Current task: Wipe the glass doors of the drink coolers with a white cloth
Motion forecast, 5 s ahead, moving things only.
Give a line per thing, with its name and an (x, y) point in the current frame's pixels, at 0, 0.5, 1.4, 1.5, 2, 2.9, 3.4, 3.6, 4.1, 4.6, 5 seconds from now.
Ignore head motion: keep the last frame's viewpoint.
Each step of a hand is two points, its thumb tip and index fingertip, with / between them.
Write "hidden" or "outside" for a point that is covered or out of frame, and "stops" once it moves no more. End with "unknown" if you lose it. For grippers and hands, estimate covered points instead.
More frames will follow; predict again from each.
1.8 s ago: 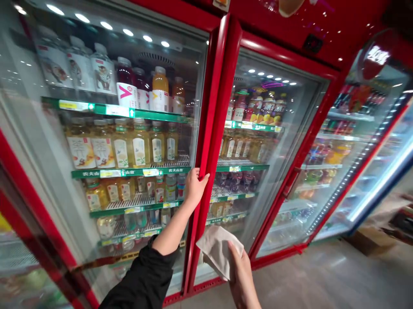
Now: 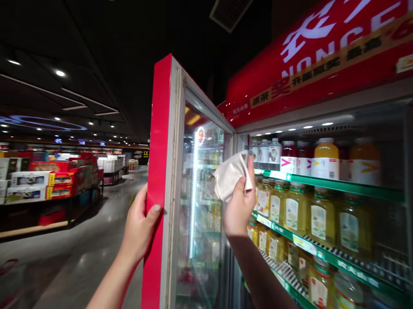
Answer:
white cloth: (231, 176) (188, 143) (166, 123) (165, 126) (166, 128) (182, 126) (185, 130) (168, 129) (171, 121) (172, 126) (186, 131)
red-framed glass cooler door: (197, 236) (185, 217) (192, 205) (191, 205) (191, 208) (194, 206) (192, 209) (192, 207) (193, 203) (192, 205) (190, 204)
left hand: (158, 201)/(159, 182) (140, 171)/(128, 151) (135, 158)/(130, 144) (135, 158)/(130, 144) (135, 159)/(131, 144) (146, 169)/(126, 150) (140, 169)/(124, 151) (140, 170)/(126, 151) (140, 172)/(130, 151) (139, 170)/(129, 151) (140, 168)/(133, 149)
right hand: (242, 174)/(245, 157) (192, 140)/(198, 124) (156, 134)/(150, 114) (156, 138)/(146, 117) (156, 142)/(148, 120) (165, 137)/(166, 117) (173, 142)/(170, 122) (167, 142)/(151, 124) (169, 133)/(153, 115) (169, 138)/(153, 121) (181, 142)/(169, 126)

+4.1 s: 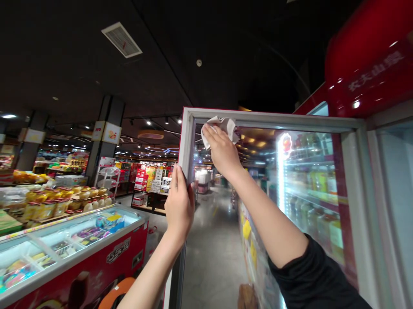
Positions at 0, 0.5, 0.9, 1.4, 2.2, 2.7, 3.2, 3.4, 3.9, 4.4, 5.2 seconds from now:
white cloth: (219, 131) (223, 136) (242, 140) (252, 141) (247, 140) (258, 140) (256, 145) (272, 149) (270, 154) (279, 140) (314, 145)
red-framed glass cooler door: (266, 246) (262, 249) (265, 246) (269, 244) (271, 245) (267, 240) (268, 246) (270, 249) (270, 254) (265, 242) (265, 239)
left hand: (187, 185)/(178, 164) (190, 182)/(181, 164) (191, 181)/(184, 162) (202, 186)/(216, 168) (217, 184)/(228, 163) (225, 177)/(235, 156) (225, 176)/(232, 156) (232, 176)/(232, 156) (241, 179)/(231, 156) (253, 179)/(246, 154) (257, 181)/(250, 151)
right hand: (218, 144)/(202, 129) (220, 150)/(204, 135) (237, 154)/(221, 137) (248, 156)/(231, 137) (247, 154)/(229, 137) (258, 154)/(239, 136) (260, 159)/(239, 143) (274, 164)/(253, 145) (271, 169)/(248, 152) (280, 157)/(257, 137) (308, 160)/(287, 137)

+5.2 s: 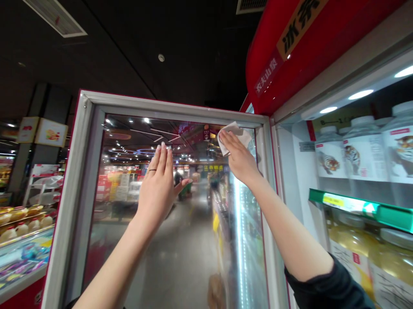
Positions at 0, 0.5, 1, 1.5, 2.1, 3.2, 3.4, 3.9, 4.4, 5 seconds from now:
white cloth: (234, 138) (236, 141) (250, 142) (256, 140) (255, 141) (256, 142) (239, 146) (232, 149) (232, 145) (229, 149)
red-framed glass cooler door: (179, 236) (182, 233) (181, 227) (177, 226) (176, 225) (173, 225) (174, 225) (173, 226) (173, 225) (173, 222)
right hand: (231, 153)/(213, 132) (234, 155)/(218, 134) (246, 156)/(232, 136) (253, 155)/(240, 133) (250, 158)/(240, 135) (250, 159)/(238, 137) (241, 164)/(224, 143) (235, 165)/(217, 145) (232, 162)/(215, 141) (230, 166)/(212, 145)

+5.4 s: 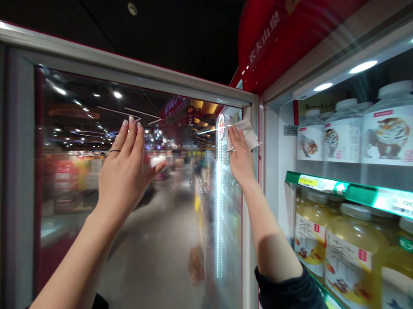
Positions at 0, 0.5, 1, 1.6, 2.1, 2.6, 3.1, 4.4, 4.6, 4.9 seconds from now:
white cloth: (241, 136) (239, 144) (209, 144) (196, 135) (175, 140) (157, 146) (113, 154) (78, 149) (77, 169) (72, 159)
red-framed glass cooler door: (147, 216) (151, 221) (154, 223) (152, 219) (148, 221) (138, 227) (120, 230) (89, 272) (94, 273) (89, 279)
left hand: (162, 159)/(144, 123) (163, 161)/(146, 121) (160, 163)/(146, 124) (91, 188)/(79, 154) (64, 187)/(48, 154) (26, 189)/outside (13, 193)/outside (18, 214)/outside (20, 221)/outside (15, 227)/outside
right hand: (235, 153)/(225, 126) (232, 163)/(220, 137) (210, 159)/(189, 136) (193, 155)/(171, 128) (176, 158)/(149, 133) (160, 165)/(127, 137) (120, 174)/(71, 149) (85, 175)/(41, 147) (83, 194)/(34, 167) (77, 186)/(34, 159)

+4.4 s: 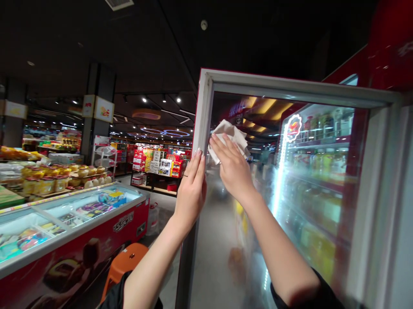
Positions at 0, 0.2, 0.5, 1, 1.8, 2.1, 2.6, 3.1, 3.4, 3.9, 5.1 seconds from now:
white cloth: (228, 141) (227, 154) (226, 147) (236, 151) (239, 165) (243, 161) (266, 158) (291, 157) (299, 176) (301, 180) (346, 174)
red-framed glass cooler door: (274, 219) (277, 221) (274, 223) (274, 228) (277, 229) (281, 230) (287, 228) (287, 220) (291, 221) (283, 216) (283, 209)
left hand: (200, 176)/(207, 154) (200, 180)/(206, 159) (200, 183)/(206, 163) (199, 182)/(206, 162) (200, 188)/(210, 168) (210, 189)/(224, 168) (225, 190)/(244, 171) (255, 190)/(264, 165) (264, 192)/(276, 167) (267, 191)/(281, 167) (265, 191)/(284, 166)
right hand: (228, 159)/(208, 138) (227, 171)/(206, 150) (226, 165)/(206, 144) (232, 170)/(213, 149) (241, 180)/(219, 160) (245, 178)/(223, 156) (266, 176)/(246, 153) (287, 176)/(269, 152) (299, 192)/(281, 168) (302, 196)/(282, 173) (336, 191)/(324, 163)

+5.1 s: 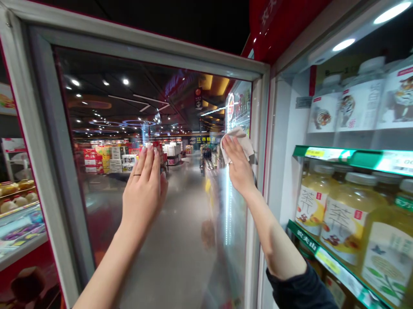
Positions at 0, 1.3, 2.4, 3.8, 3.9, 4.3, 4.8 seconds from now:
white cloth: (236, 145) (245, 147) (246, 163) (217, 174) (218, 172) (203, 169) (190, 169)
red-framed glass cooler door: (169, 191) (179, 185) (181, 182) (181, 187) (180, 188) (181, 187) (171, 186)
left hand: (162, 176)/(159, 148) (169, 167)/(166, 144) (173, 162)/(172, 145) (164, 167)/(166, 147) (160, 168)/(164, 148) (130, 171)/(131, 153) (115, 174)/(113, 157)
right hand: (233, 161)/(219, 138) (243, 164)/(233, 138) (243, 179)/(235, 154) (218, 187)/(202, 168) (217, 184)/(203, 165) (204, 184)/(187, 165) (193, 184)/(175, 165)

